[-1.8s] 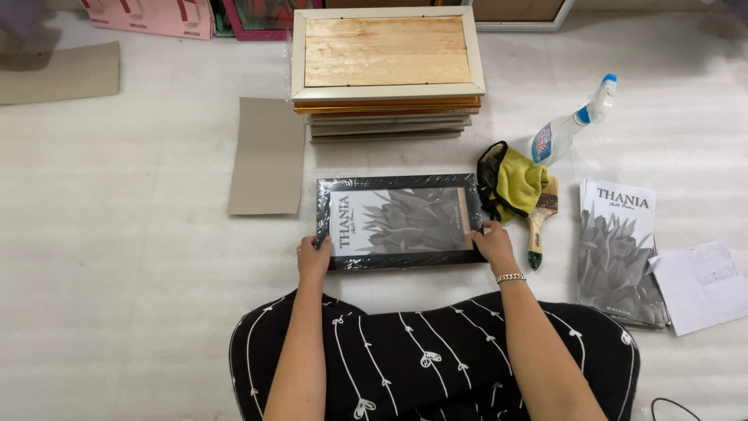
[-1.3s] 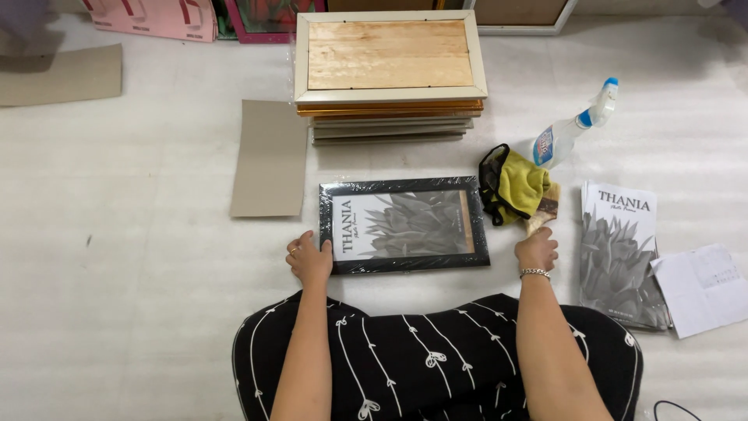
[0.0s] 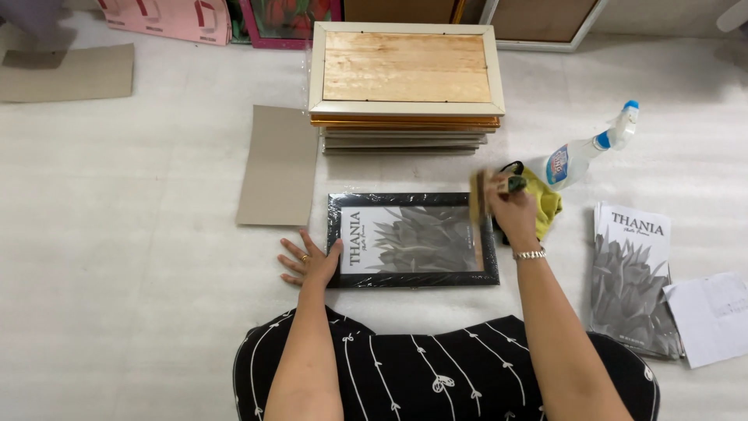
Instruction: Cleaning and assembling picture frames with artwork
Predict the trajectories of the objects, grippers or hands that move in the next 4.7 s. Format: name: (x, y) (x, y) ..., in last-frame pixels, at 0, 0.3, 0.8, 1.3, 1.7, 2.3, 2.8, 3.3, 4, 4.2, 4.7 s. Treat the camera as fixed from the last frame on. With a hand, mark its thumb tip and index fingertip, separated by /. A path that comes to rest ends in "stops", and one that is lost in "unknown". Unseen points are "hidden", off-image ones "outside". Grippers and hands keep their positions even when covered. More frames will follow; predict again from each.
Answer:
wide wooden paintbrush: (491, 191) (488, 235) (487, 216) (411, 251) (362, 216) (354, 198) (499, 211) (373, 222) (376, 250) (469, 238) (385, 258)
left hand: (339, 237)/(299, 231) (341, 238)/(299, 230) (334, 234)/(298, 232) (328, 233)/(300, 233) stops
right hand: (482, 185)/(491, 190) (475, 227)/(490, 234) (482, 214)/(484, 202) (406, 254)/(415, 251) (361, 210)/(362, 202) (350, 192)/(358, 188) (501, 194)/(511, 208) (380, 218)/(385, 219) (382, 249)/(384, 239) (472, 239)/(481, 238) (386, 254)/(388, 245)

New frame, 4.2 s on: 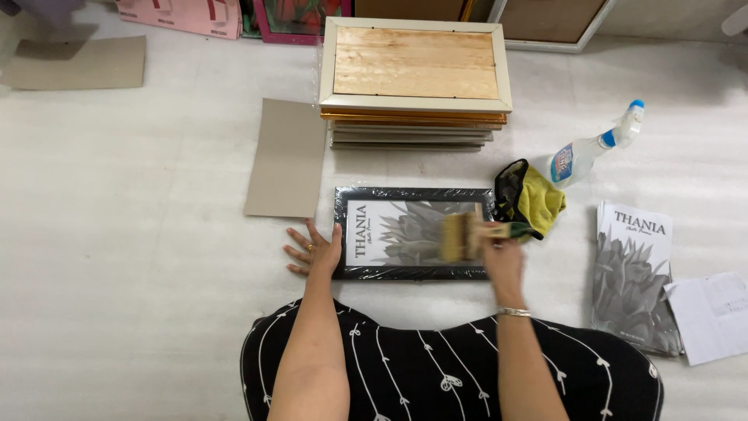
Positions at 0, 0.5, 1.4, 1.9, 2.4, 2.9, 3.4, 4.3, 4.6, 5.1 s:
wide wooden paintbrush: (476, 234) (391, 250) (462, 229) (466, 259) (380, 242) (456, 211) (496, 206) (485, 201) (395, 234) (408, 252)
left hand: (337, 223)/(306, 222) (334, 225)/(316, 222) (341, 241)/(321, 240) (336, 249)/(308, 243) (341, 234)/(297, 234) (341, 237)/(295, 235) (341, 234)/(295, 235) (339, 233)/(297, 234) (332, 231)/(295, 234) (339, 232)/(296, 234)
right hand: (479, 236)/(488, 236) (392, 249)/(394, 240) (469, 227)/(474, 216) (471, 259)/(475, 248) (384, 240)/(386, 228) (460, 218)/(466, 217) (499, 204)/(507, 208) (478, 204)/(486, 215) (399, 235)/(400, 224) (405, 252)/(410, 241)

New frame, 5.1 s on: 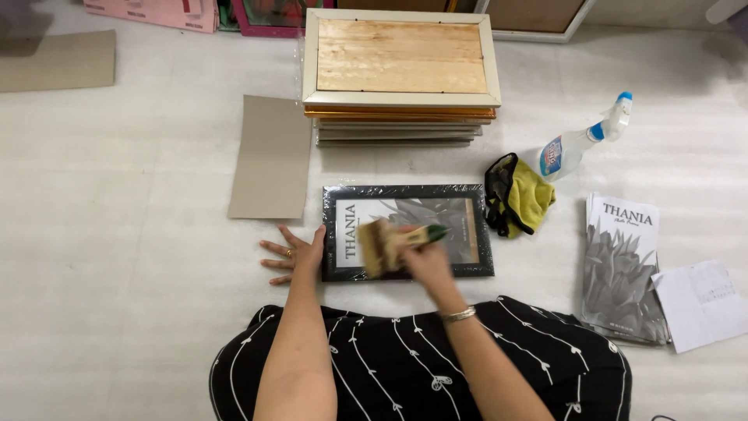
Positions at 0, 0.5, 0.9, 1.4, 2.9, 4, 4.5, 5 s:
wide wooden paintbrush: (393, 243) (519, 218) (488, 191) (428, 210) (454, 178) (536, 214) stops
clear spray bottle with blue nozzle: (581, 143) (581, 143) (581, 143) (581, 143) (581, 143) (587, 134) (520, 249) (468, 258)
right hand: (389, 243)/(394, 232) (521, 221)/(530, 204) (496, 193)/(501, 182) (435, 210)/(433, 198) (453, 186)/(450, 180) (587, 120)/(609, 115) (478, 228)/(492, 238) (428, 243)/(440, 251)

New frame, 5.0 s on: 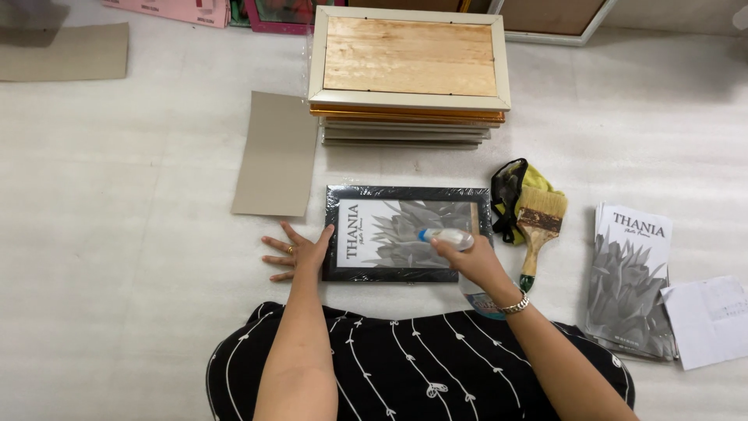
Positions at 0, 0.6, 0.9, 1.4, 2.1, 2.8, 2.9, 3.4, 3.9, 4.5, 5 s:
clear spray bottle with blue nozzle: (467, 264) (526, 130) (517, 135) stops
yellow and black cloth: (515, 192) (515, 192) (515, 192) (515, 192) (508, 193) (350, 248) (355, 249) (404, 242) (456, 211) (355, 224) (419, 210)
right hand: (428, 247)/(439, 256) (525, 115)/(556, 106) (530, 151)/(561, 132) (506, 228)/(509, 206) (515, 218)/(524, 199) (342, 273)/(329, 233) (362, 273)/(342, 240) (388, 266)/(382, 234) (450, 223)/(451, 194) (355, 243)/(339, 211) (405, 217)/(421, 192)

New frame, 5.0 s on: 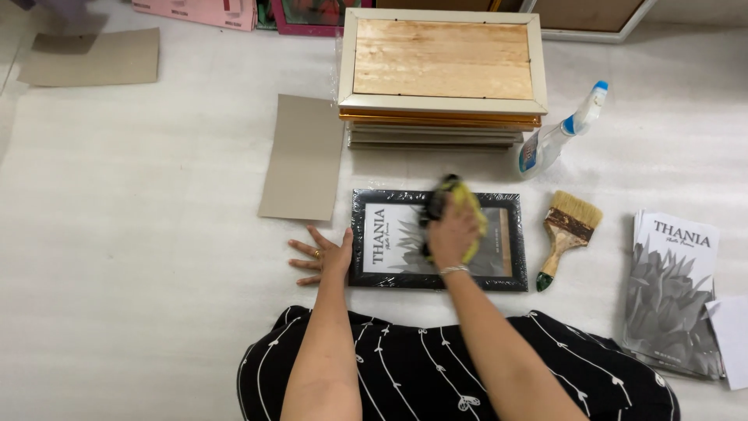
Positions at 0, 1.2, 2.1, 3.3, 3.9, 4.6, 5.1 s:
yellow and black cloth: (453, 215) (399, 270) (438, 245) (443, 214) (493, 240) (461, 256) (384, 261)
right hand: (435, 221)/(452, 195) (399, 293)/(377, 260) (430, 258)/(419, 230) (424, 223)/(441, 195) (487, 252)/(494, 224) (465, 276)/(447, 248) (375, 285)/(360, 248)

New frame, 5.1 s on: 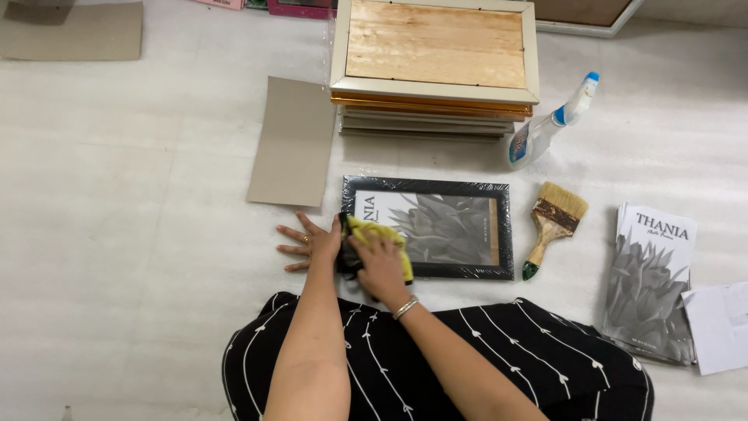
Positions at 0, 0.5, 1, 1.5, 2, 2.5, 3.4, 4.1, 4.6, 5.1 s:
yellow and black cloth: (374, 247) (483, 233) (370, 218) (488, 210) (383, 237) (426, 218) (394, 245) (484, 251) (447, 243) (429, 223)
right hand: (365, 272)/(350, 235) (472, 249)/(481, 217) (371, 232)/(354, 197) (476, 217)/(491, 187) (380, 259)/(359, 228) (409, 231)/(415, 200) (380, 262)/(369, 229) (470, 268)/(475, 237) (442, 259)/(426, 227) (426, 237)/(411, 207)

